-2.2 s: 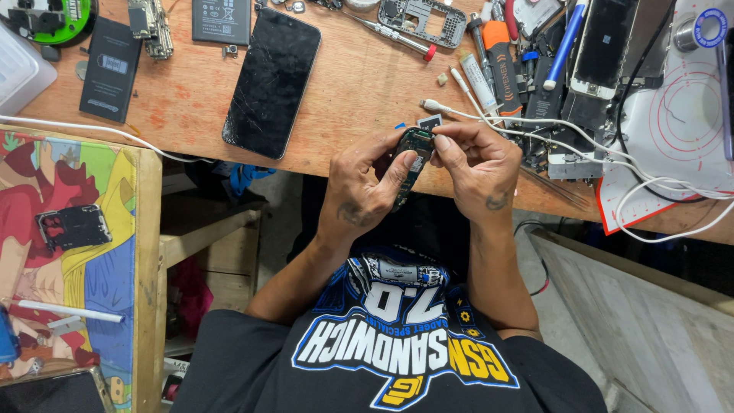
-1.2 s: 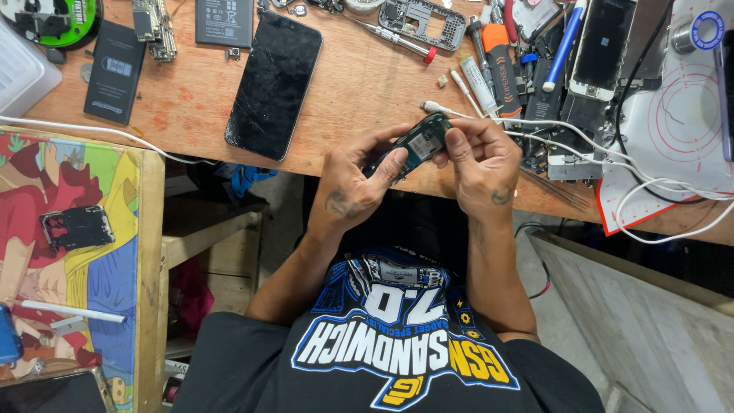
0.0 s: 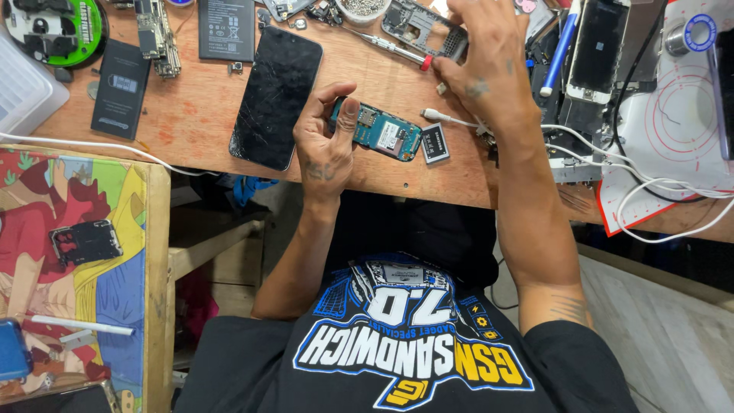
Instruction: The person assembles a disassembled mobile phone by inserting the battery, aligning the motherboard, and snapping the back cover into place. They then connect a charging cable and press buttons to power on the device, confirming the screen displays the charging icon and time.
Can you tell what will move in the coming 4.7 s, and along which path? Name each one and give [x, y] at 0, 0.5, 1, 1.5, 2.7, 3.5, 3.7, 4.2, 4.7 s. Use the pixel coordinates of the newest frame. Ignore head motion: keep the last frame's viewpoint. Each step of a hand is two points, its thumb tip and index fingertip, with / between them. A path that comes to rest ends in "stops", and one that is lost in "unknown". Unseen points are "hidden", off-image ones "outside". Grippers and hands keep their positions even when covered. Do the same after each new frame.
black keypad phone with green motherboard: [378, 130] [381, 153] [387, 170] [391, 161] [388, 124] [389, 132] [386, 133] [397, 144] [400, 149]
grey phone back housing: [425, 31] [405, 84] [387, 108] [380, 98] [372, 119] hidden hidden hidden hidden
left hand: [357, 103]/[355, 86] [382, 117]/[376, 85] [389, 134]/[385, 78] [384, 129]/[376, 75] [385, 148]/[390, 105] [381, 151]/[375, 97] [376, 131]/[379, 105] [377, 158]/[402, 119] [383, 163]/[407, 126]
right hand: [437, 62]/[449, 5] [422, 123]/[450, 67] [452, 133]/[434, 117] [429, 161]/[391, 160] [400, 166]/[409, 136] [399, 166]/[408, 136] [391, 167]/[404, 140] [403, 155]/[408, 126] [402, 154]/[408, 133]

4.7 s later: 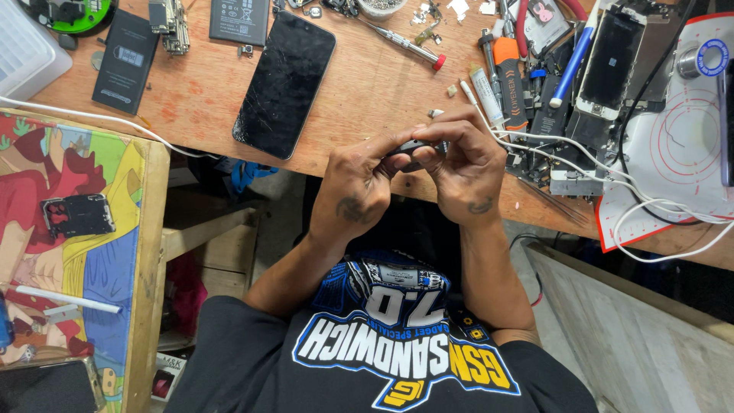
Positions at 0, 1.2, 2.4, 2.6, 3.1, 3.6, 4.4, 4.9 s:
black keypad phone with green motherboard: [411, 147] [405, 133] [407, 123] [406, 124] [405, 126] [415, 124] [421, 123] [424, 123]
grey phone back housing: hidden hidden [407, 118] [406, 119] [405, 121] [419, 115] [435, 116] [434, 119]
left hand: [392, 160]/[420, 125] [397, 132]/[396, 124] [404, 124]/[398, 115] [402, 125]/[396, 116] [402, 127]/[396, 118] [416, 129]/[414, 108] [430, 120]/[428, 104] [438, 130]/[438, 112]
right hand: [413, 152]/[420, 132] [405, 142]/[414, 127] [428, 130]/[436, 109] [438, 130]/[440, 110] [437, 130]/[439, 110] [447, 127]/[450, 108] [445, 134]/[443, 110] [444, 136]/[447, 113]

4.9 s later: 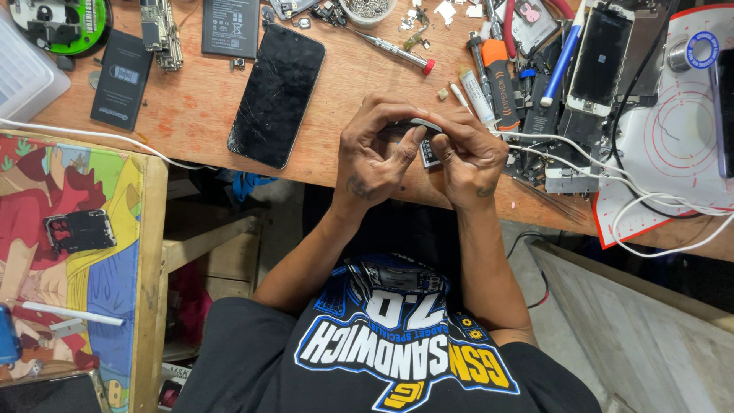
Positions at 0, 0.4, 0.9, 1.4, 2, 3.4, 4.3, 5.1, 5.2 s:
left hand: [424, 132]/[423, 115] [425, 132]/[421, 109] [419, 131]/[417, 112] [418, 130]/[416, 113] [416, 122]/[412, 90] [393, 99]/[393, 84] [399, 112]/[396, 109] [405, 122]/[396, 105] [402, 120]/[392, 104]
right hand: [431, 139]/[433, 115] [429, 132]/[430, 111] [426, 129]/[428, 111] [421, 128]/[424, 111] [428, 120]/[431, 102] [420, 117]/[418, 107] [403, 131]/[412, 110] [413, 132]/[420, 113] [411, 138]/[422, 109]

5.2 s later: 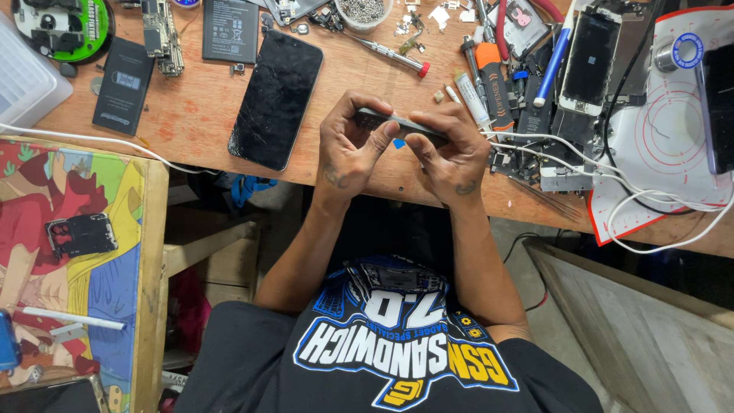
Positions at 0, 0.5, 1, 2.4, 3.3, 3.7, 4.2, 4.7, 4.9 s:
black keypad phone with green motherboard: [401, 126] [406, 128] [406, 126] [383, 113] [391, 118] [392, 117] [389, 117] [381, 114] [381, 108]
grey phone back housing: [403, 122] [406, 125] [406, 120] [383, 113] [391, 118] [392, 117] [387, 117] [380, 114] [380, 108]
small phone battery: [424, 154] [424, 154] [424, 154] [426, 154] [443, 121] [420, 120] [394, 121] [382, 118] [384, 117]
left hand: [398, 126]/[388, 111] [409, 139]/[402, 119] [405, 131]/[396, 115] [372, 140]/[391, 96] [377, 134]/[400, 98] [376, 128]/[404, 101] [372, 127]/[395, 98] [364, 118]/[388, 92] [360, 123]/[387, 91]
right hand: [408, 143]/[418, 115] [417, 139]/[427, 122] [430, 132]/[439, 115] [417, 167]/[431, 129] [454, 118]/[447, 98] [428, 122]/[433, 101] [397, 122]/[409, 102] [381, 134]/[382, 113] [372, 146]/[388, 111]

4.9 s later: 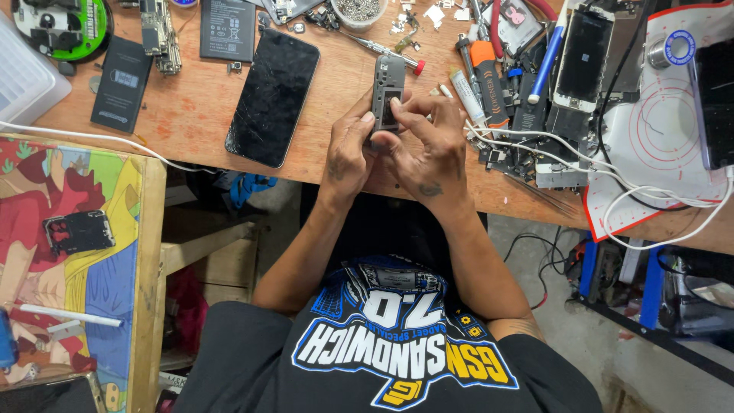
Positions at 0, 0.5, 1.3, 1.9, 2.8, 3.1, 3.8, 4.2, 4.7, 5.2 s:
black keypad phone with green motherboard: [388, 103] [408, 104] [416, 112] [414, 116] [411, 118] [411, 117] stops
left hand: [367, 118]/[393, 87] [399, 119]/[387, 81] [405, 121]/[411, 111] [405, 123]/[409, 118] [401, 124]/[404, 119] [402, 125]/[406, 118] [403, 125]/[406, 120] [404, 126]/[407, 119] [412, 134]/[410, 121] [412, 131]/[408, 124]
right hand: [379, 140]/[395, 105] [415, 130]/[412, 106] [425, 131]/[423, 111] [426, 135]/[421, 115] [422, 136]/[420, 116] [422, 136]/[420, 116] [423, 134]/[420, 116] [423, 134]/[421, 115] [422, 136]/[420, 116] [426, 134]/[424, 108]

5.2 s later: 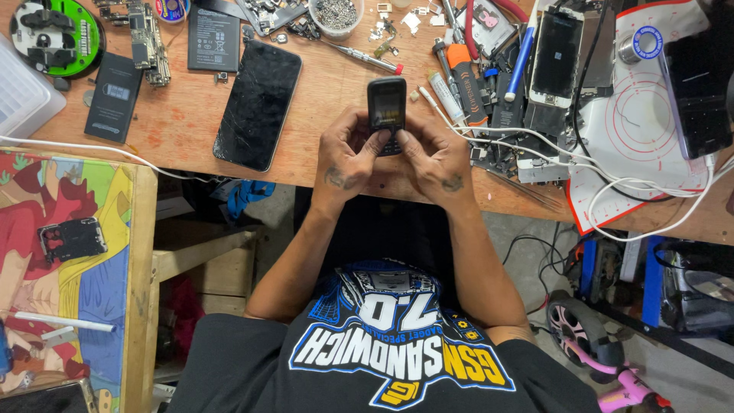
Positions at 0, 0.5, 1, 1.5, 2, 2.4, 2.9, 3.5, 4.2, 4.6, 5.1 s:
black keypad phone with green motherboard: [387, 115] [376, 105] [375, 97] [385, 108] [393, 118] [397, 123] [401, 126] [401, 118] stops
white charging cable: [427, 96] [425, 100] [422, 108] [428, 104] [430, 105] [432, 110] [433, 111] [436, 97] stops
left hand: [390, 132]/[386, 126] [383, 120]/[376, 98] [380, 114]/[368, 86] [388, 126]/[387, 87] [388, 129]/[395, 93] [392, 132]/[389, 87] [397, 136]/[391, 92] stops
right hand: [403, 134]/[400, 110] [421, 103]/[429, 96] [424, 113]/[436, 109] [431, 111]/[442, 103] [434, 108]/[435, 103] [438, 114]/[441, 106] [437, 111]/[437, 105] [456, 102]/[463, 88] [414, 134]/[411, 115] stops

